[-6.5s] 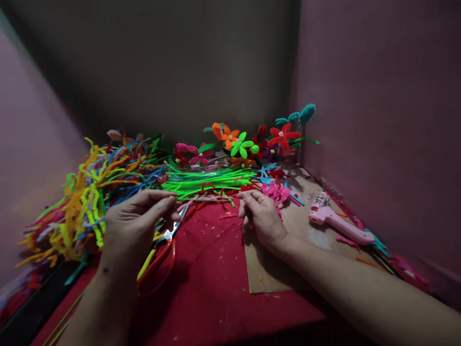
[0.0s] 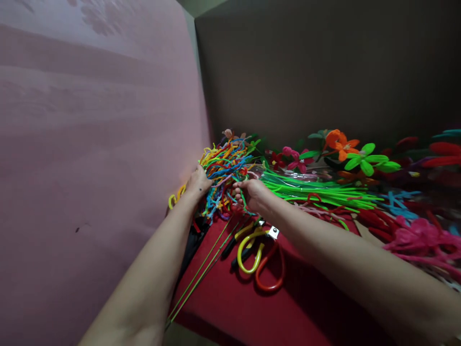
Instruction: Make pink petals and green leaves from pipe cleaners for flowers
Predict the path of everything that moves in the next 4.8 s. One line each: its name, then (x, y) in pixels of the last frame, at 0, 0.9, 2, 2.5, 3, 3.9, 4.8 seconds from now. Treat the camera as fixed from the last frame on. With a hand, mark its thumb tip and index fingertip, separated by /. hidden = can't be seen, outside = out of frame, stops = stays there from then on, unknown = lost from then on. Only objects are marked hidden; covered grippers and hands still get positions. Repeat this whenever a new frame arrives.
green pipe cleaner: (243, 197) (266, 215) (307, 181) (279, 165) (252, 139) (250, 150) (308, 171)
long kinked green pipe cleaner: hidden hidden hidden hidden hidden (209, 183) (280, 171)
left hand: (215, 181)/(204, 169) (222, 183)/(212, 168) (216, 163)/(218, 159) (224, 160)/(224, 158) (219, 175)/(222, 176) (216, 173)/(211, 175) (213, 181)/(214, 178)
right hand: (238, 187)/(234, 186) (267, 226)/(265, 226) (315, 225)/(317, 228) (251, 172)/(248, 178) (232, 151)/(227, 157) (213, 181)/(218, 181) (290, 195)/(283, 199)

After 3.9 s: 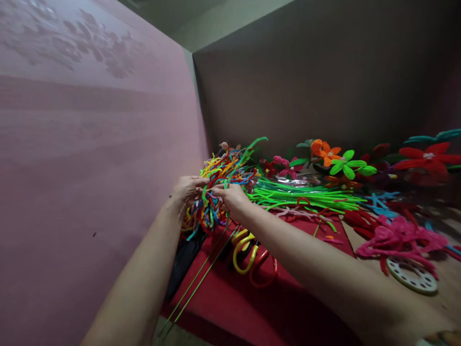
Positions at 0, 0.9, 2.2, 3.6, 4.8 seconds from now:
green pipe cleaner: (241, 161) (284, 178) (301, 193) (305, 191) (305, 191)
long kinked green pipe cleaner: (206, 192) (262, 179) (282, 191) (288, 187) (288, 189)
left hand: (212, 182)/(208, 185) (210, 190)/(212, 187) (213, 205)/(211, 204) (207, 186)/(205, 186) (227, 197)/(212, 188)
right hand: (210, 190)/(214, 190) (271, 199)/(266, 203) (280, 210)/(277, 219) (283, 207)/(280, 215) (283, 207)/(280, 215)

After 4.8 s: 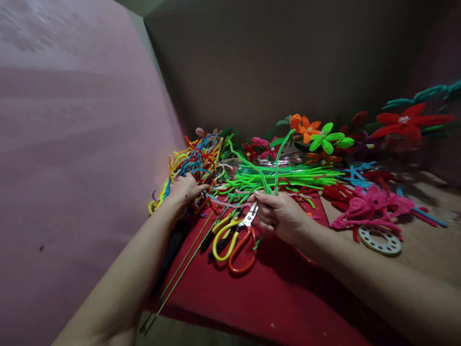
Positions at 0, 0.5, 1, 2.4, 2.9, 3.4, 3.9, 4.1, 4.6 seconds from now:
left hand: (207, 187)/(190, 179) (192, 188)/(186, 174) (195, 187)/(184, 175) (196, 184)/(192, 173) (199, 185)/(195, 175) (201, 190)/(204, 191) (212, 193)/(213, 193) (207, 190)/(207, 192) (209, 192)/(208, 195)

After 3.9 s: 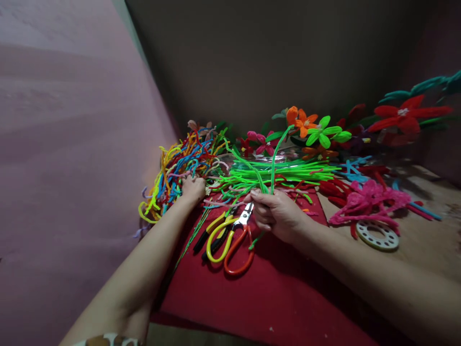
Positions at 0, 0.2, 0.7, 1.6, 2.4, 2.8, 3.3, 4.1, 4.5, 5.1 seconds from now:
pile of multicolored pipe cleaners: (181, 168) (182, 163) (183, 164) (196, 175) stops
green pipe cleaner: (273, 169) (271, 169) (271, 170) (301, 153) (306, 162) (282, 158) (295, 152) (304, 141) (296, 151) (315, 146)
long kinked green pipe cleaner: (255, 170) (253, 170) (253, 170) (276, 148) (280, 150) (263, 153) (279, 137) (275, 142) (274, 143) (278, 148)
bent green pipe cleaner: hidden hidden hidden hidden hidden (216, 172) (229, 146) (272, 134) (273, 132) (296, 173)
pale pink pipe cleaner: hidden hidden hidden (232, 205) (232, 205) (241, 196) (256, 211) (313, 231) (309, 229) (314, 233)
left hand: (205, 191)/(207, 191) (200, 188)/(200, 190) (202, 190)/(201, 193) (206, 206)/(205, 209) (219, 189)/(222, 186) (215, 176)/(216, 172) (231, 139)/(223, 143) (287, 156)/(277, 151) (294, 156)/(283, 156) (266, 145)/(261, 150)
right hand: (251, 192)/(249, 201) (250, 192)/(248, 201) (250, 193)/(248, 202) (272, 175)/(269, 182) (279, 184)/(272, 186) (266, 177)/(261, 177) (274, 173)/(263, 173) (297, 185)/(294, 195) (294, 191)/(294, 200) (304, 183)/(292, 194)

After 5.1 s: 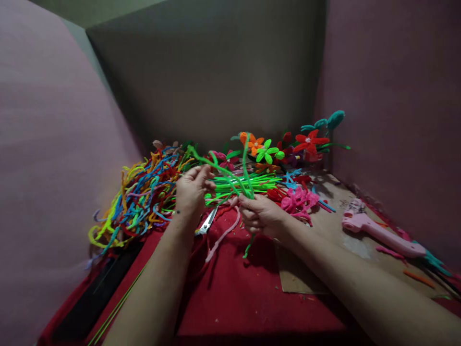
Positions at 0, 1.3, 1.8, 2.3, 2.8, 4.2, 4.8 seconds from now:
green pipe cleaner: (245, 168) (261, 176) (267, 175) (270, 171) (256, 161) (253, 181) (256, 198)
long kinked green pipe cleaner: (220, 170) (242, 162) (250, 158) (254, 154) (224, 159) (242, 183) (241, 193)
bent green pipe cleaner: (234, 188) (245, 178) (250, 177) (253, 173) (239, 161) (246, 188) (247, 197)
pale pink pipe cleaner: (228, 231) (229, 230) (237, 216) (229, 207) hidden hidden hidden
left hand: (211, 168)/(211, 171) (190, 204)/(191, 208) (224, 231)/(227, 230) (217, 201)/(219, 204) (262, 192)/(262, 200) (241, 208)/(237, 215) (243, 209)/(241, 221)
right hand: (239, 196)/(233, 205) (246, 194)/(240, 197) (249, 192)/(242, 193) (250, 188)/(243, 189) (237, 201)/(239, 213) (240, 201)/(238, 201) (241, 200)/(240, 204)

